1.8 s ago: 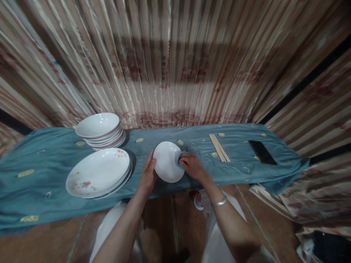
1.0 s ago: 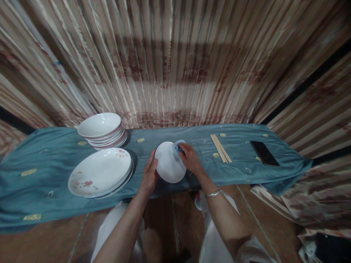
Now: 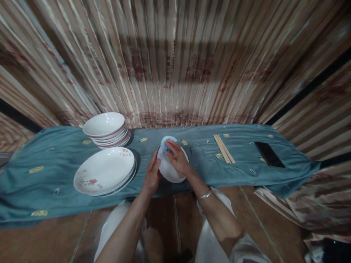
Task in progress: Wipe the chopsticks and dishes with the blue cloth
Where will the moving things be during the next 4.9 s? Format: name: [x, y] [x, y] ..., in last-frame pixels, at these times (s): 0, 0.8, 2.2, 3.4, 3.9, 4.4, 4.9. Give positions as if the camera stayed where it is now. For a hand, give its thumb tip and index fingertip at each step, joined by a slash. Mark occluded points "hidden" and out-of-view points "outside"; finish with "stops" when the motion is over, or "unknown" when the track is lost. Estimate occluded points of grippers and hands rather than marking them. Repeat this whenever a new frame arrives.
blue cloth: [168, 145] [158, 159] [179, 178] [179, 156] [168, 162] [173, 173] [182, 169]
right hand: [167, 152]/[163, 143] [160, 167]/[154, 165] [178, 176]/[182, 184] [179, 164]/[175, 158] [170, 168]/[165, 164] [172, 181]/[169, 178] [180, 176]/[178, 174]

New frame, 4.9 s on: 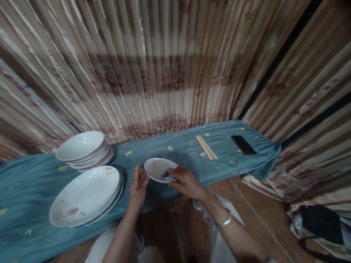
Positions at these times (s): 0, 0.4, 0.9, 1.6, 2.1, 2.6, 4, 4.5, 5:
small white bowl: [162, 170] [163, 172] [159, 161] [152, 162] [152, 166] stops
blue cloth: [169, 176] [171, 176] [175, 148] [143, 156] [155, 149] [166, 154] [145, 173] [158, 161] [158, 175]
left hand: [150, 175]/[140, 163] [161, 183]/[162, 184] [158, 166]/[155, 171] [144, 167]/[144, 167] [143, 166]/[146, 165] [136, 167]/[140, 166] stops
right hand: [168, 183]/[165, 181] [168, 182]/[167, 179] [178, 154]/[174, 151] [145, 166]/[139, 154] [157, 157]/[155, 146] [166, 159]/[167, 150] [148, 183]/[147, 167] [158, 172]/[160, 158] [159, 187]/[159, 172]

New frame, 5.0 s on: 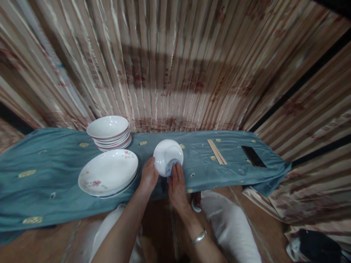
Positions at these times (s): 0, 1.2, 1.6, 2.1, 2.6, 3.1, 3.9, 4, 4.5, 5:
blue cloth: [172, 167] [166, 143] [176, 142] [182, 150] [182, 158] [179, 169] [167, 174] [166, 173] [158, 162] [156, 154]
right hand: [171, 178]/[173, 164] [166, 150]/[167, 141] [178, 146]/[177, 139] [182, 153]/[183, 145] [177, 165]/[185, 157] [176, 175]/[180, 166] [167, 188]/[165, 174] [166, 188]/[163, 173] [162, 177]/[155, 167] [158, 165]/[153, 155]

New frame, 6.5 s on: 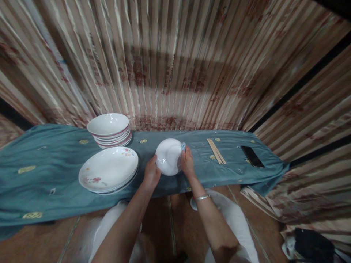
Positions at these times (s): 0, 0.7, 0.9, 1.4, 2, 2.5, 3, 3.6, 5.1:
small white bowl: [169, 157] [169, 157] [169, 157] [168, 157] [168, 158] [168, 157] [170, 155] [170, 157] [169, 147]
blue cloth: [183, 149] [182, 161] [180, 165] [170, 172] [168, 170] [158, 159] [157, 147] [170, 138] hidden
left hand: [158, 154]/[161, 152] [156, 155]/[160, 151] [156, 155]/[160, 151] [155, 156]/[160, 152] [155, 156]/[160, 153] [152, 156]/[157, 154] [151, 152]/[158, 149] [159, 152]/[160, 153] [155, 147]/[158, 145]
right hand: [184, 151]/[183, 145] [178, 168]/[183, 160] [175, 173]/[181, 163] [165, 186]/[170, 172] [167, 186]/[163, 172] [161, 173]/[154, 164] [158, 156]/[154, 148] [172, 141]/[170, 136] unknown

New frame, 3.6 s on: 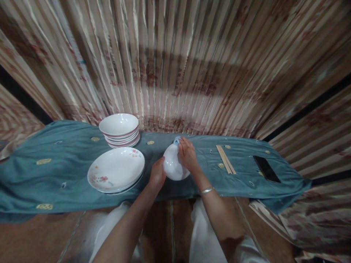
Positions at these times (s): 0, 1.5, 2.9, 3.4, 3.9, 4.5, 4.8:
small white bowl: [177, 161] [176, 152] [179, 154] [179, 155] [182, 155] [196, 165] [195, 164]
blue cloth: [178, 142] hidden [181, 151] [186, 157] [182, 168] [202, 176] [203, 184]
left hand: [166, 155]/[167, 157] [163, 150]/[166, 148] [168, 152]/[170, 153] [168, 151]/[170, 153] [174, 154]/[173, 155] [194, 174]/[197, 175] [195, 176]/[200, 177]

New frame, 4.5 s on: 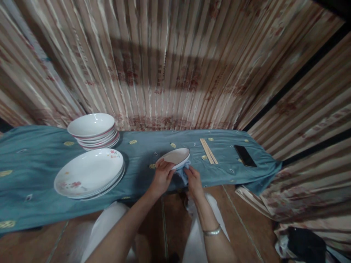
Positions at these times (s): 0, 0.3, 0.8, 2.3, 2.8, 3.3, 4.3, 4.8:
small white bowl: [173, 159] [173, 159] [172, 159] [190, 138] stops
blue cloth: [183, 170] [183, 177] [181, 180] [196, 152] [195, 153] [182, 155] [127, 186] [128, 188]
left hand: [175, 169]/[178, 169] [176, 171]/[181, 171] [174, 174]/[181, 171] [191, 147]/[188, 143] [192, 150]/[189, 144] [178, 158]/[175, 151] unknown
right hand: [183, 167]/[180, 167] [187, 165]/[184, 172] [181, 168]/[181, 175] [198, 145]/[195, 151] [197, 146]/[196, 153] [181, 152]/[182, 159] [125, 177]/[125, 161] unknown

